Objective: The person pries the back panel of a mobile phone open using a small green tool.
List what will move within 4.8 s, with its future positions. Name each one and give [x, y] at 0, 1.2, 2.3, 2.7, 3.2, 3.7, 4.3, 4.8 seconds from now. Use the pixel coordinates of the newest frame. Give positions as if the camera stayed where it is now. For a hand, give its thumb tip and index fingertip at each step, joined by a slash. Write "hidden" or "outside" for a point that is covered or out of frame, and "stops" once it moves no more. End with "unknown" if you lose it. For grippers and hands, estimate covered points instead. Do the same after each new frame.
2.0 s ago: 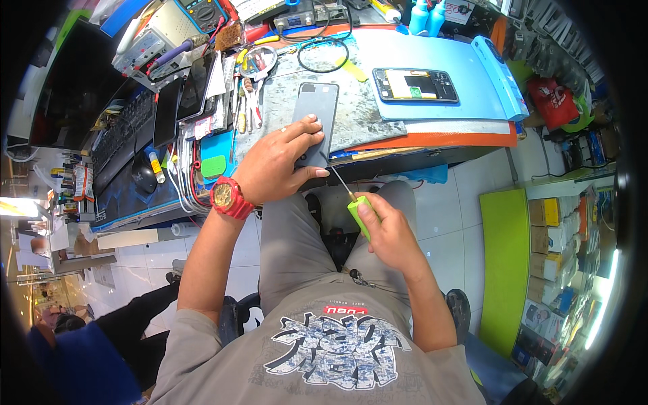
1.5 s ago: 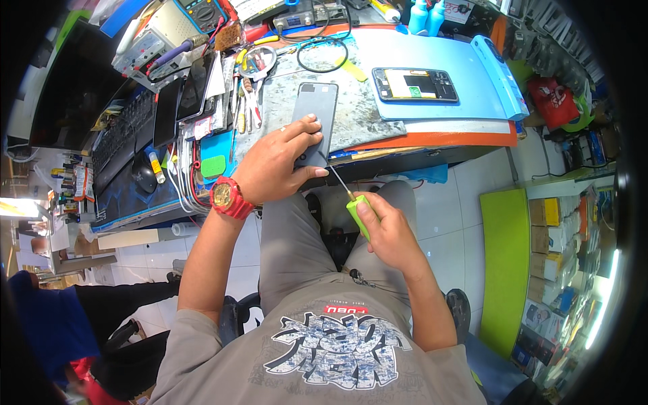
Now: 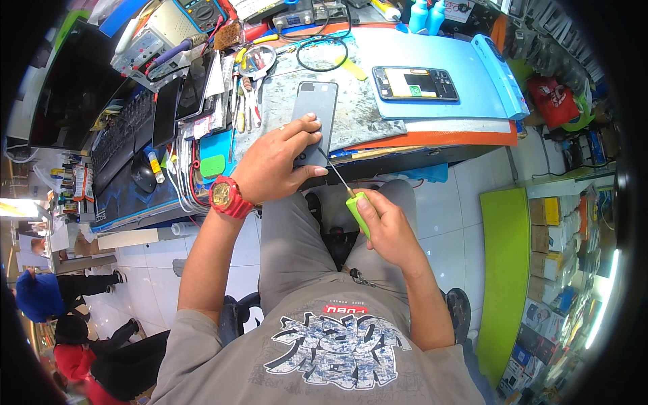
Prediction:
gray phone back panel: hidden hidden [315, 123] [315, 123] hidden hidden [312, 136] hidden
green-handled tool with metal tip: [356, 208] [359, 206] [359, 202] [358, 201] [357, 198] [356, 195] [353, 224] [349, 219]
right hand: [360, 199]/[354, 194] [362, 197]/[356, 194] [362, 191]/[354, 191] [361, 190]/[355, 192] [360, 188]/[354, 192] [360, 183]/[353, 189] [355, 213]/[346, 217] [350, 208]/[339, 215]

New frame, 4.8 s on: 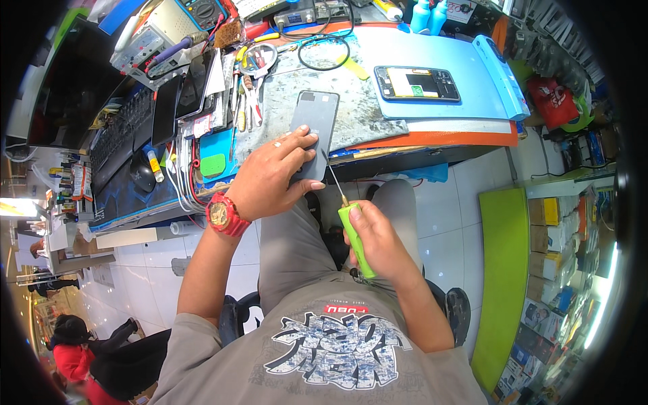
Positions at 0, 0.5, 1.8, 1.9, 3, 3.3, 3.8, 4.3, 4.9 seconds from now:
green-handled tool with metal tip: [350, 219] [350, 212] [351, 209] [351, 208] [351, 204] [350, 202] [352, 199] stops
right hand: [351, 208]/[340, 215] [354, 199]/[342, 207] [356, 194]/[344, 203] [357, 194]/[344, 202] [357, 188]/[344, 200] [357, 185]/[344, 198] [359, 182]/[347, 197] [358, 182]/[345, 198] [360, 177]/[347, 196]

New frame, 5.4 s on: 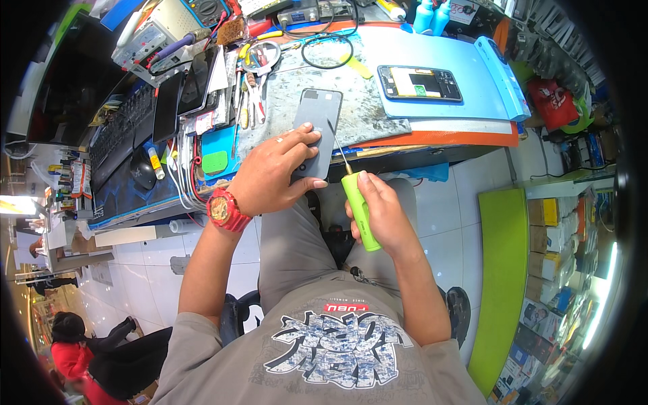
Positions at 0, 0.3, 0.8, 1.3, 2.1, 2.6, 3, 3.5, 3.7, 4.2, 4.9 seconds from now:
green-handled tool with metal tip: [352, 188] [352, 186] [360, 203] [348, 208] [353, 205] [349, 203] [349, 200] [347, 204] [347, 201] [348, 197] [351, 190]
right hand: [362, 171]/[349, 191] [362, 167]/[349, 188] [363, 190]/[351, 195] [350, 196]/[340, 201] [353, 195]/[346, 195] [352, 190]/[341, 196] [354, 185]/[341, 191] [351, 189]/[338, 197] [352, 186]/[339, 194] [354, 181]/[340, 190] [358, 173]/[342, 184]

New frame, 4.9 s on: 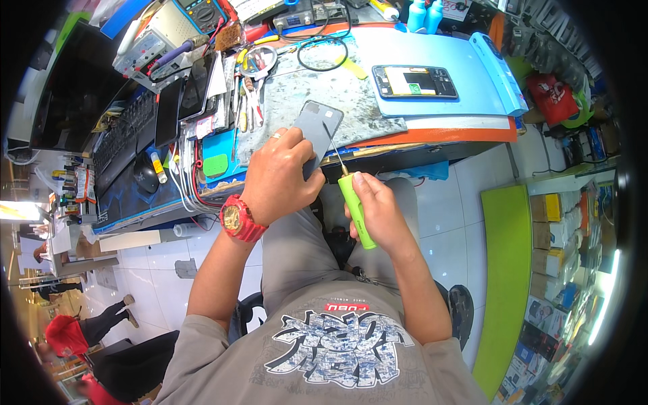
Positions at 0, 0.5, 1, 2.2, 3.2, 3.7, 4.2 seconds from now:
green-handled tool with metal tip: [349, 190] [355, 181] [354, 206] [348, 197] [350, 200] [350, 195] [353, 190]
left hand: [315, 169]/[303, 164] [310, 172]/[305, 161] [323, 163]/[315, 151] [324, 162]/[315, 155] stops
right hand: [355, 173]/[341, 184] [365, 163]/[351, 182] [354, 197]/[348, 197] [353, 184]/[341, 189] [354, 187]/[342, 191] [356, 180]/[343, 186] [360, 175]/[346, 181]

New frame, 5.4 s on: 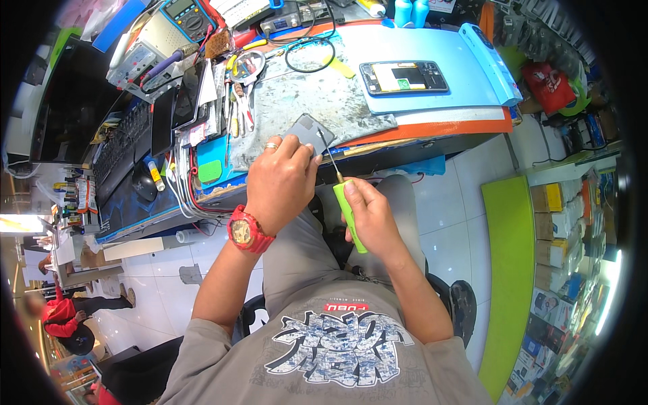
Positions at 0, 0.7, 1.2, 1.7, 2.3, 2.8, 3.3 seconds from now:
gray phone back panel: [296, 151] [295, 151] [295, 151] [295, 150] [287, 138] stops
left hand: [316, 159]/[309, 151] [316, 159]/[310, 151] [316, 159]/[309, 152] [313, 161]/[309, 152] [320, 162]/[313, 135] stops
right hand: [347, 182]/[337, 187] [351, 178]/[340, 182] [353, 174]/[341, 180] [356, 172]/[343, 178] [350, 194]/[344, 191] [351, 191]/[342, 191] [353, 188]/[343, 188]

